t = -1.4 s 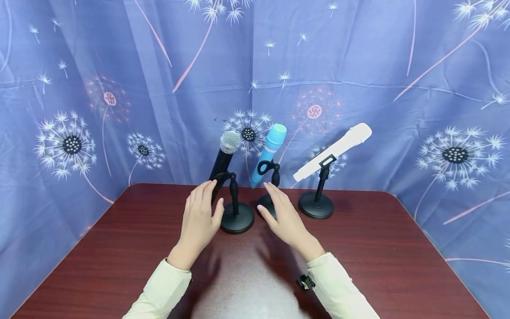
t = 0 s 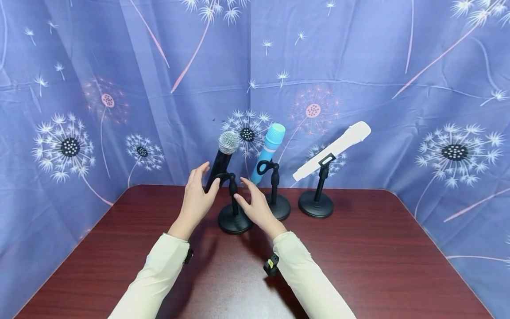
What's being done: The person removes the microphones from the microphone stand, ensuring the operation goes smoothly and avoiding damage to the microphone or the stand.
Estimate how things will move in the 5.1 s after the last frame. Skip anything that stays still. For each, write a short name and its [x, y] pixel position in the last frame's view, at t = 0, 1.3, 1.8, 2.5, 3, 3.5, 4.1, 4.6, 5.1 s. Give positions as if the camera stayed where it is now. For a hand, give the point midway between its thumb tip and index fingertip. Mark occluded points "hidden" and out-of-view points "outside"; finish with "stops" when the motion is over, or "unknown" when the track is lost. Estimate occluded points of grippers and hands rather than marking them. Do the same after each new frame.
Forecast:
black microphone with silver head: [219, 167] [220, 167] [220, 168] [219, 170] [216, 169] [211, 174] [201, 191] [198, 208] [197, 225]
left hand: [216, 171] [222, 166] [224, 166] [225, 169] [220, 166] [214, 170] [204, 179] [200, 195] [202, 212]
right hand: [241, 186] [233, 189] [233, 193] [233, 195] [235, 195] [239, 191] [238, 187] stops

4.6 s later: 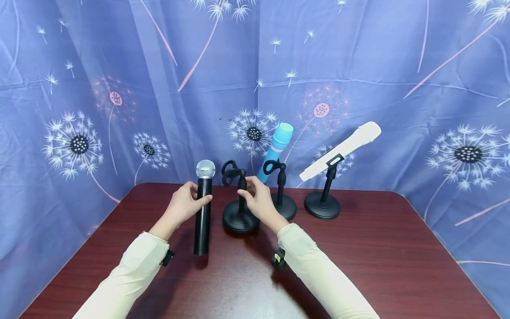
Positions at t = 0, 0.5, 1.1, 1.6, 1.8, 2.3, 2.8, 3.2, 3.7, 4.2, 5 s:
black microphone with silver head: [204, 207] [203, 224] [203, 237] [202, 245] [202, 247] stops
black microphone stand: [241, 199] [241, 198] [241, 197] [239, 196] [239, 194] [239, 192] [234, 189] [231, 187] [229, 185] stops
left hand: [207, 194] [208, 211] [210, 223] [209, 232] [209, 234] stops
right hand: [242, 186] [242, 185] [241, 184] [241, 182] [241, 182] [240, 180] [236, 176] [232, 175] [230, 174] stops

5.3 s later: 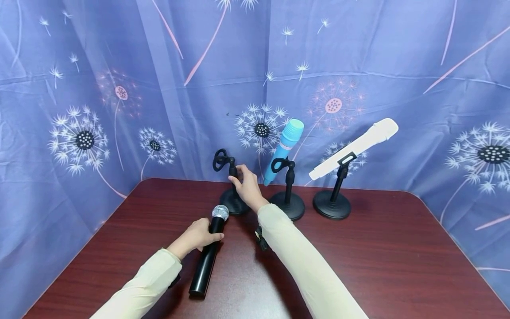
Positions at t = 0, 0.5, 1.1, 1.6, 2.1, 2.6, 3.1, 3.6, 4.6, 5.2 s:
black microphone with silver head: [210, 250] [208, 251] [207, 252] [218, 274] stops
blue microphone: [284, 149] [284, 149] [284, 149] [284, 149] [284, 149] [284, 149] [284, 149] [284, 149] [280, 152] [268, 156]
black microphone stand: [288, 188] [288, 188] [288, 188] [288, 188] [288, 188] [288, 188] [288, 188] [289, 189] [286, 192] [276, 200]
left hand: [220, 235] [220, 234] [217, 230] [222, 211] [232, 200] [239, 189] [250, 174] [259, 172] [265, 170] [263, 162]
right hand: [233, 173] [232, 172] [241, 183] [261, 194] [287, 186] [300, 179] [295, 177] [291, 178] [288, 180] [277, 186]

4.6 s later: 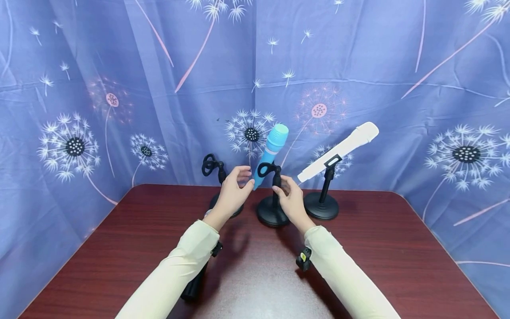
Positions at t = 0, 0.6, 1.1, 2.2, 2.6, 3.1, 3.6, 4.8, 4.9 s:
blue microphone: [269, 155] [256, 159] [248, 165] [247, 171] stops
black microphone stand: [276, 194] [266, 201] [261, 207] [262, 211] [263, 210] [263, 211] stops
right hand: [278, 182] [266, 188] [260, 193] [261, 197] [262, 197] stops

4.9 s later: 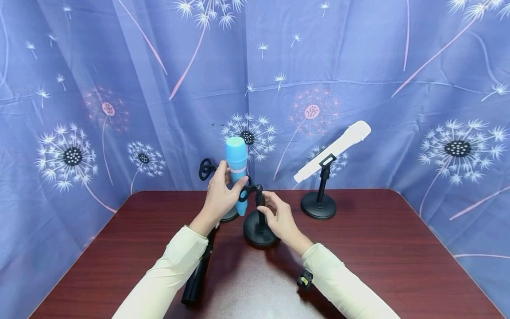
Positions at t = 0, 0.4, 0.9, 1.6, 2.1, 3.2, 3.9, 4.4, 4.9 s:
blue microphone: [238, 175] [238, 176] [236, 185] [228, 205] [227, 218] [224, 239] [223, 251] [223, 257] [222, 261]
black microphone stand: [261, 214] [261, 214] [264, 210] [265, 205] [262, 202] stops
left hand: [246, 171] [246, 171] [241, 177] [231, 192] [230, 203] [228, 220] [227, 227] [227, 229] [227, 231]
right hand: [260, 201] [261, 201] [265, 197] [266, 191] [263, 188] [261, 189] stops

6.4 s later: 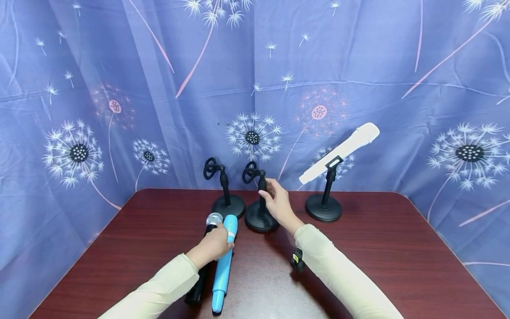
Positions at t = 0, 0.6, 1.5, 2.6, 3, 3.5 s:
left hand: [229, 235] [228, 231] [228, 231] [239, 230] [246, 227] [250, 224]
right hand: [262, 186] [263, 182] [263, 181] [290, 199] [310, 195] [336, 190]

